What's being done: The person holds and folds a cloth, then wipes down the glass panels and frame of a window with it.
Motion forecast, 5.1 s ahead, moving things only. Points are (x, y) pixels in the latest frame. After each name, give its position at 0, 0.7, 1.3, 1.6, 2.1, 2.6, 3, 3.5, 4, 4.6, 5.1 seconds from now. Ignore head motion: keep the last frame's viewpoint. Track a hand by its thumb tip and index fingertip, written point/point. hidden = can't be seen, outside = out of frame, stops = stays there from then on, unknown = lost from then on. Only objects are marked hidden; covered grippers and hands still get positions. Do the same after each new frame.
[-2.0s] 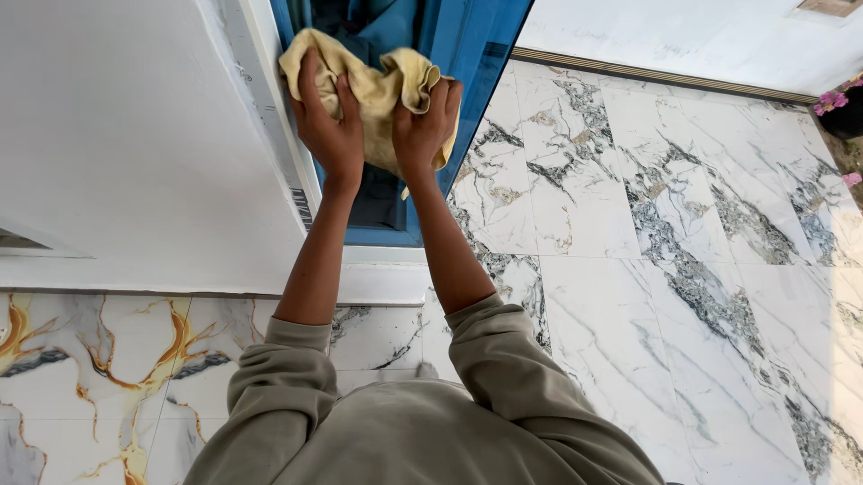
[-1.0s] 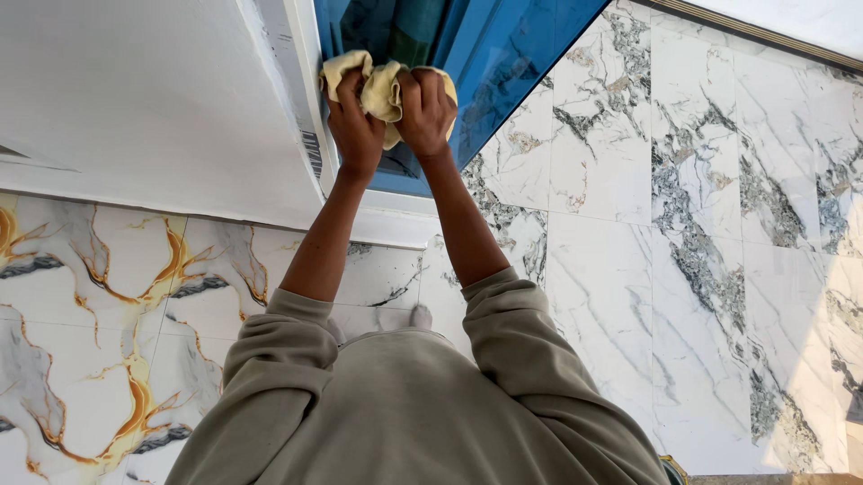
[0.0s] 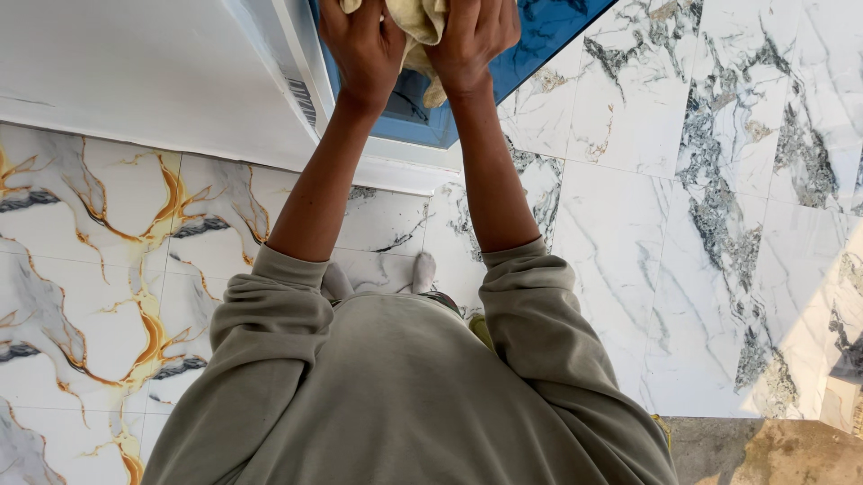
pale yellow cloth: (414, 24) (468, 80) (458, 118) (438, 136) (488, 101) (442, 185) (449, 181) (441, 148) (410, 121) (353, 161) (447, 128)
left hand: outside (453, 71)/(452, 52) (465, 113)/(450, 109) (435, 133)/(434, 126) (473, 88)/(468, 83) (440, 185)/(436, 181) (443, 178)/(439, 173) (434, 142)/(430, 135) (398, 117)/(393, 103) (355, 164)/(333, 145) (446, 125)/(426, 107)
right hand: outside (513, 88)/(533, 62) (473, 103)/(499, 104) (453, 139)/(463, 126) (485, 87)/(555, 91) (450, 177)/(475, 177) (459, 175)/(479, 168) (457, 140)/(482, 148) (419, 117)/(442, 104) (349, 160)/(350, 153) (464, 119)/(489, 126)

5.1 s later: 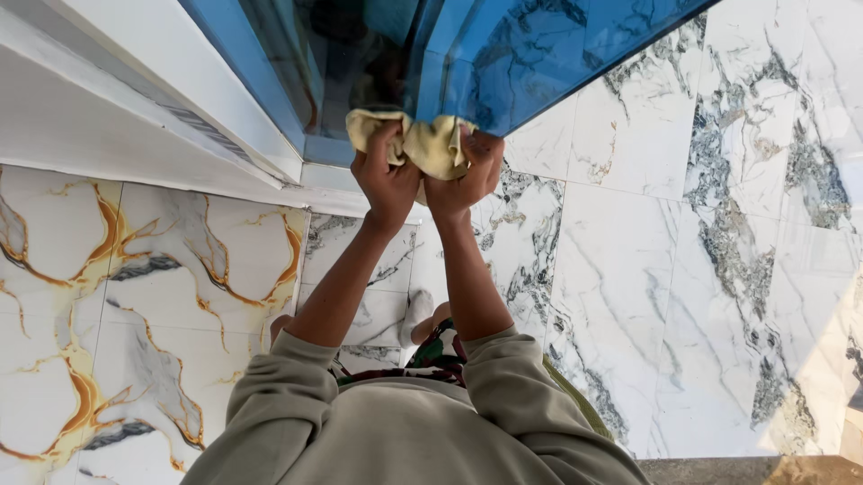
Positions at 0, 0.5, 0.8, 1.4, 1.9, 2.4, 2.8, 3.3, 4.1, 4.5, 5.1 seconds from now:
pale yellow cloth: (418, 143) (431, 155) (437, 150) (452, 38) (426, 128) (447, 37) (490, 21) (450, 13) (464, 55) (489, 69) (393, 71)
left hand: (419, 139)/(397, 121) (430, 161)/(433, 149) (427, 152)/(425, 140) (451, 27)/(438, 9) (424, 128)/(416, 111) outside (505, 6)/outside outside (475, 39)/(456, 20) (495, 63)/(487, 45) (406, 61)/(376, 45)
right hand: (436, 133)/(461, 141) (450, 167)/(456, 150) (454, 154)/(469, 139) (466, 30)/(502, 25) (448, 135)/(452, 116) (480, 38)/(496, 18) (522, 36)/(540, 32) (490, 38)/(501, 15) (493, 69)/(499, 49) (508, 82)/(518, 78) (422, 78)/(423, 66)

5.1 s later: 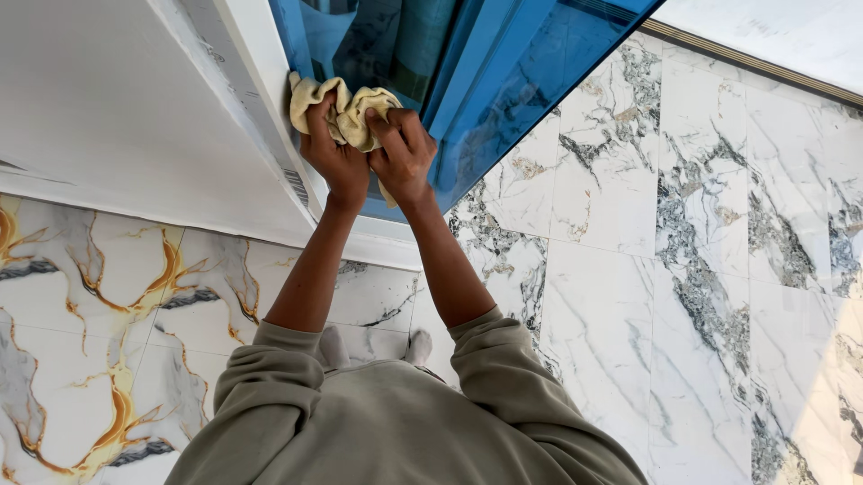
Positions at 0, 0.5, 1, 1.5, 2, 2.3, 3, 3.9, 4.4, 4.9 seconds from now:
pale yellow cloth: (348, 113) (432, 142) (374, 143) (401, 149) (430, 164) (390, 159) (423, 165) (392, 173) (427, 180) (407, 159)
left hand: (361, 105)/(333, 91) (449, 137)/(425, 127) (387, 138)/(365, 126) (417, 140)/(392, 133) (434, 163)/(422, 155) (399, 156)/(382, 146) (431, 159)/(413, 154) (395, 170)/(380, 163) (429, 177)/(416, 173) (412, 165)/(404, 157)
right hand: (374, 119)/(372, 109) (459, 149)/(461, 140) (400, 151)/(398, 140) (425, 155)/(424, 146) (453, 174)/(456, 166) (416, 171)/(414, 158) (449, 172)/(448, 161) (413, 181)/(412, 174) (451, 185)/(451, 173) (428, 175)/(430, 165)

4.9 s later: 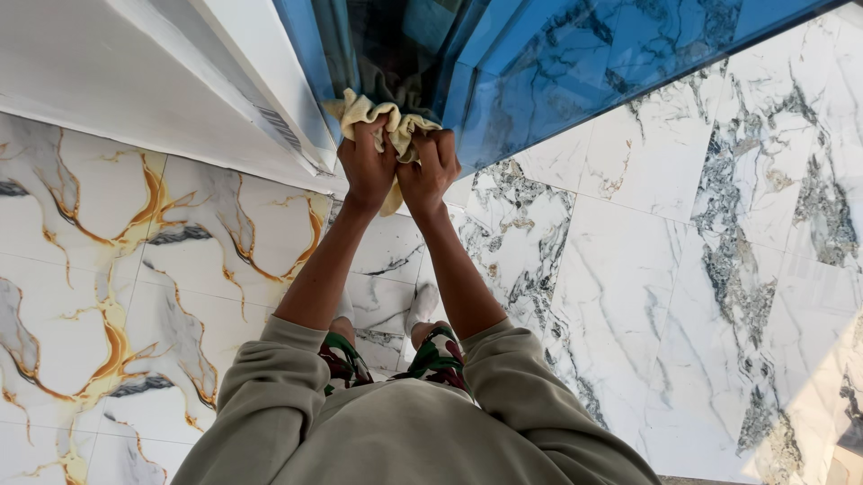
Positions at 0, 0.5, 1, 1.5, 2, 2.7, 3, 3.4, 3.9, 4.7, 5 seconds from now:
pale yellow cloth: (390, 128) (384, 145) (417, 162) (343, 159) (500, 193) (588, 211) (576, 193) (558, 84) outside (532, 25) (495, 81)
left hand: (396, 134)/(387, 126) (392, 147)/(377, 138) (419, 159)/(415, 155) (359, 161)/(339, 149) (502, 191)/(502, 183) (584, 193)/(579, 183) (573, 158)/(567, 150) (539, 80)/(530, 62) outside outside (485, 88)/(478, 95)
right hand: (413, 150)/(414, 139) (412, 164)/(405, 150) (431, 170)/(436, 170) (370, 174)/(365, 166) (512, 203)/(518, 203) (630, 215)/(636, 212) (611, 188)/(617, 185) (611, 88)/(619, 72) outside unknown

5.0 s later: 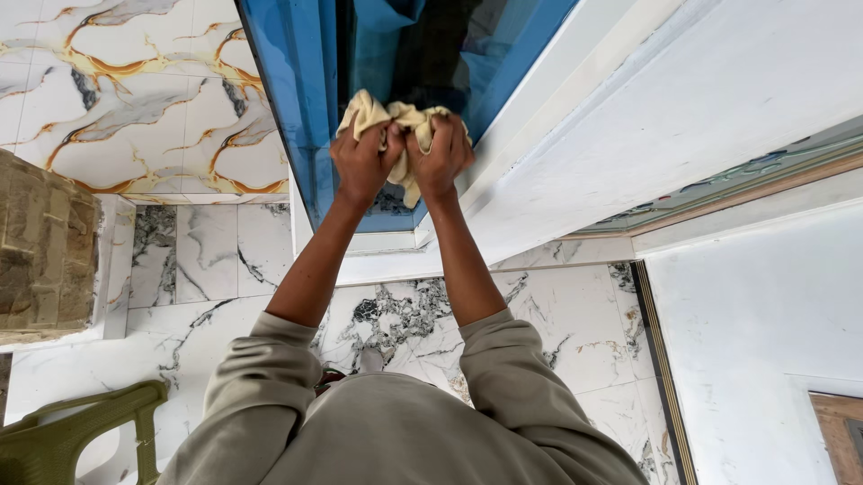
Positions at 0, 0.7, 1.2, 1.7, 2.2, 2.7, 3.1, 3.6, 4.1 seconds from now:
pale yellow cloth: (401, 132) (396, 48) (356, 196) (359, 73) (349, 97) (348, 169) (353, 183) (342, 132) (348, 50)
left hand: (393, 124)/(387, 122) (377, 18)/(372, 22) (343, 194)/(341, 201) (359, 60)/(350, 49) (346, 101)/(338, 93) (342, 165)/(338, 166) (344, 187)/(341, 192) (348, 129)/(344, 127) (342, 41)/(334, 46)
right hand: (414, 118)/(434, 116) (415, 8)/(434, 9) (340, 195)/(358, 189) (384, 68)/(402, 46) (372, 100)/(387, 77) (360, 162)/(370, 158) (353, 181)/(368, 182) (365, 135)/(372, 128) (366, 46)/(378, 32)

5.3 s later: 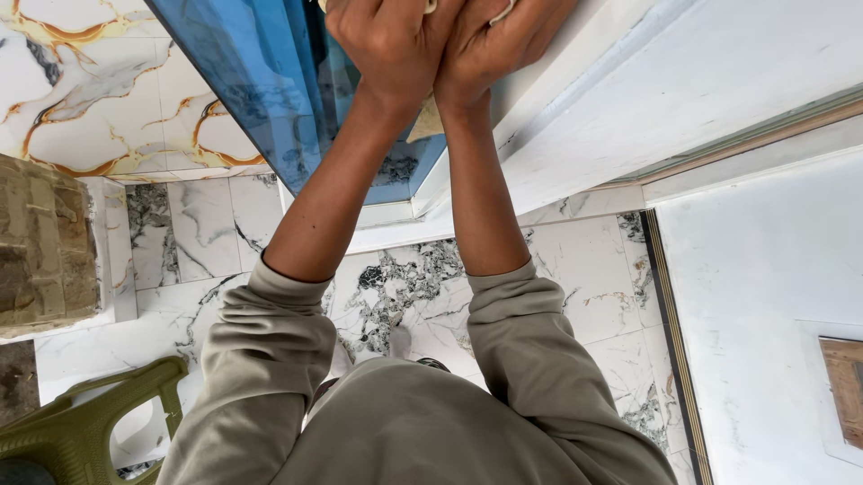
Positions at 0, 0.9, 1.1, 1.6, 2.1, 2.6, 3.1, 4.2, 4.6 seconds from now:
pale yellow cloth: (426, 115) (411, 141) (415, 139) (403, 187) (442, 156) (476, 76) (231, 81) (293, 62) (386, 5)
right hand: outside (420, 147)/(455, 131) (417, 146)/(462, 126) (421, 186)/(426, 178) (465, 165)/(466, 148) (516, 84)/(538, 51) (243, 53)/(259, 43) (319, 40)/(319, 48) outside/(413, 1)

